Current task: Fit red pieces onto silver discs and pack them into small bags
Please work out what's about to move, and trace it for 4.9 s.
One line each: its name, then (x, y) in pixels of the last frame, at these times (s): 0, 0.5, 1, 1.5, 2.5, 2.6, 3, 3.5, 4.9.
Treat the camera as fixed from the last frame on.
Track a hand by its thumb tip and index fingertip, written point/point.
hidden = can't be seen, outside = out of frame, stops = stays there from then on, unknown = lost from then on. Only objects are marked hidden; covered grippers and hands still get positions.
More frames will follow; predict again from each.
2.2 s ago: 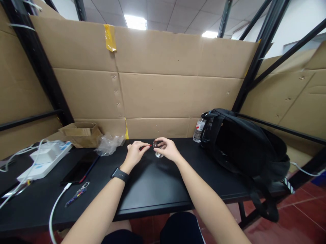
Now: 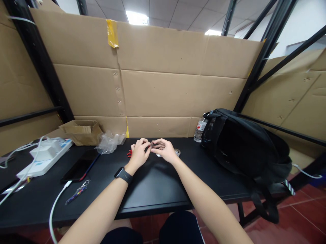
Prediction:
silver disc: (153, 145) (157, 148) (159, 153) (168, 155) stops
silver disc: hidden hidden hidden hidden (176, 151) (176, 150) (164, 144) (154, 145) (164, 146)
small red piece: hidden (154, 148) (161, 150) (168, 152) stops
small red piece: hidden hidden hidden (142, 148) (147, 151) (148, 150) (154, 146) (152, 145) hidden
left hand: (150, 147)/(152, 147) (153, 148)/(153, 149) (156, 154)/(156, 152) (127, 147)/(130, 145) (147, 150)/(147, 153) (147, 149)/(147, 152) (152, 148)/(153, 147) (152, 145)/(153, 147) (141, 145)/(141, 141)
right hand: (152, 152)/(155, 144) (155, 147)/(156, 149) (157, 150)/(157, 152) (170, 150)/(170, 152) (177, 157)/(174, 150) (177, 156)/(174, 149) (164, 150)/(163, 141) (152, 152)/(155, 143) (167, 143)/(166, 145)

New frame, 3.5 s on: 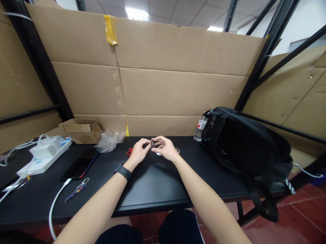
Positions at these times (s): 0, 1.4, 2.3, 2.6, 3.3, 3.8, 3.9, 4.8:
silver disc: (159, 154) (159, 154) (159, 154) (159, 154) (159, 154) (160, 154) (160, 153) (156, 143)
silver disc: (153, 143) (164, 144) (175, 152) (175, 152) (175, 152) hidden hidden hidden
small clear plastic bag: hidden hidden (146, 137) (155, 143) (156, 144) (156, 144) (156, 144) hidden
left hand: (152, 144)/(152, 145) (140, 143)/(141, 140) (144, 143)/(147, 140) (154, 150)/(158, 146) (158, 152)/(160, 153) (160, 152)/(159, 154) (159, 150)/(159, 151) (153, 143)/(153, 143)
right hand: (152, 151)/(154, 142) (167, 141)/(166, 143) (174, 144)/(173, 146) (173, 145)/(173, 143) (170, 143)/(169, 145) (166, 144)/(165, 145) (164, 144)/(163, 145) (158, 142)/(156, 137)

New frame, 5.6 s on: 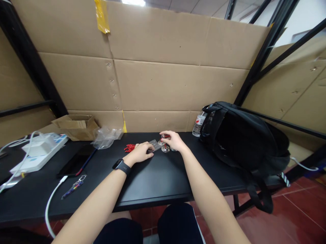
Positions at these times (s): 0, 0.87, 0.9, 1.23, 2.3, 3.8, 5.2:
silver disc: (162, 141) (163, 147) (164, 147) (161, 149) (153, 147) (154, 148) (137, 134)
small clear plastic bag: (154, 145) (155, 148) (156, 147) (154, 147) (151, 147) (154, 148) (135, 134)
left hand: (152, 154)/(155, 151) (150, 162)/(158, 157) (150, 163)/(158, 158) (149, 163)/(158, 159) (149, 165)/(158, 158) (148, 149)/(150, 149) (133, 133)/(132, 135)
right hand: (162, 140)/(159, 134) (162, 157)/(164, 152) (162, 157)/(164, 152) (161, 159)/(163, 155) (156, 149)/(156, 146) (159, 148)/(155, 146) (159, 141)/(157, 136)

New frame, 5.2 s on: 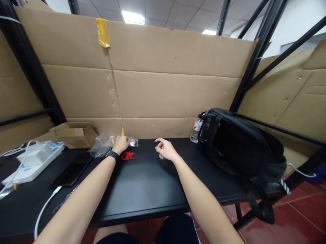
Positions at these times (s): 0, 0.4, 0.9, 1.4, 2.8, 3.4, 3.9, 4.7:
silver disc: (161, 157) (161, 157) (161, 157) (160, 156) (155, 148) (149, 149) (153, 147) (154, 145)
small red piece: hidden hidden (163, 153) hidden (152, 149) (151, 148) (149, 147) (151, 145)
left hand: (130, 140)/(130, 142) (134, 144)/(135, 143) (138, 146)/(141, 144) (147, 155)/(156, 148) (150, 149)/(150, 150) (147, 148)/(147, 150) (117, 151)/(115, 146) (104, 151)/(103, 150)
right hand: (157, 148)/(155, 143) (161, 146)/(159, 140) (165, 146)/(161, 144) (159, 153)/(155, 150) (158, 147)/(158, 149) (150, 148)/(149, 143) (151, 147)/(152, 141) (153, 146)/(154, 139)

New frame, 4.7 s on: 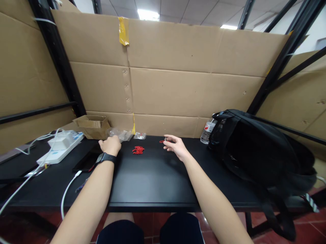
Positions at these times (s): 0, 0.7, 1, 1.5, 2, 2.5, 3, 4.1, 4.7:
silver disc: (166, 142) (171, 138) (171, 138) (171, 144) (168, 149) (163, 150) (159, 148) hidden hidden
small red piece: (161, 142) (167, 138) (168, 138) (168, 143) (168, 149) (164, 148) (159, 146) hidden hidden
small clear plastic bag: hidden (162, 149) (161, 148) (161, 148) (159, 148) (159, 150) (159, 150) (160, 152) (168, 154)
left hand: (117, 143)/(116, 142) (155, 152)/(163, 151) (163, 155)/(162, 156) (164, 160)/(167, 154) (158, 166)/(164, 160) (157, 167)/(164, 161) (151, 155)/(159, 146) (160, 154)/(157, 152) (165, 157)/(168, 154)
right hand: (164, 142)/(164, 136) (169, 139)/(169, 133) (169, 140)/(169, 134) (170, 148)/(169, 141) (165, 157)/(166, 152) (164, 152)/(164, 147) (167, 147)/(162, 145) (162, 152)/(160, 151) (165, 148)/(165, 148)

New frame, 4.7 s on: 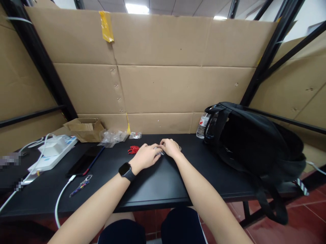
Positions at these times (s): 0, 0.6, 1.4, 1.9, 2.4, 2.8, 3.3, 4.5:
silver disc: hidden hidden (175, 148) (169, 144) (155, 138) (152, 139) (153, 140) (154, 144)
small red piece: hidden hidden (137, 148) (137, 146) (150, 139) (151, 138) (152, 140) (153, 144)
small clear plastic bag: (161, 152) (150, 136) (144, 135) stops
left hand: (160, 155)/(163, 151) (148, 136)/(149, 134) (137, 148)/(137, 149) (138, 144)/(137, 146) (149, 140)/(150, 140) (151, 139)/(152, 140) (151, 140)/(152, 141) (153, 149)/(153, 143)
right hand: (161, 146)/(160, 146) (171, 151)/(170, 144) (175, 153)/(172, 145) (169, 149)/(167, 141) (154, 145)/(156, 135) (151, 145)/(155, 137) (153, 140)/(155, 141) (156, 145)/(155, 147)

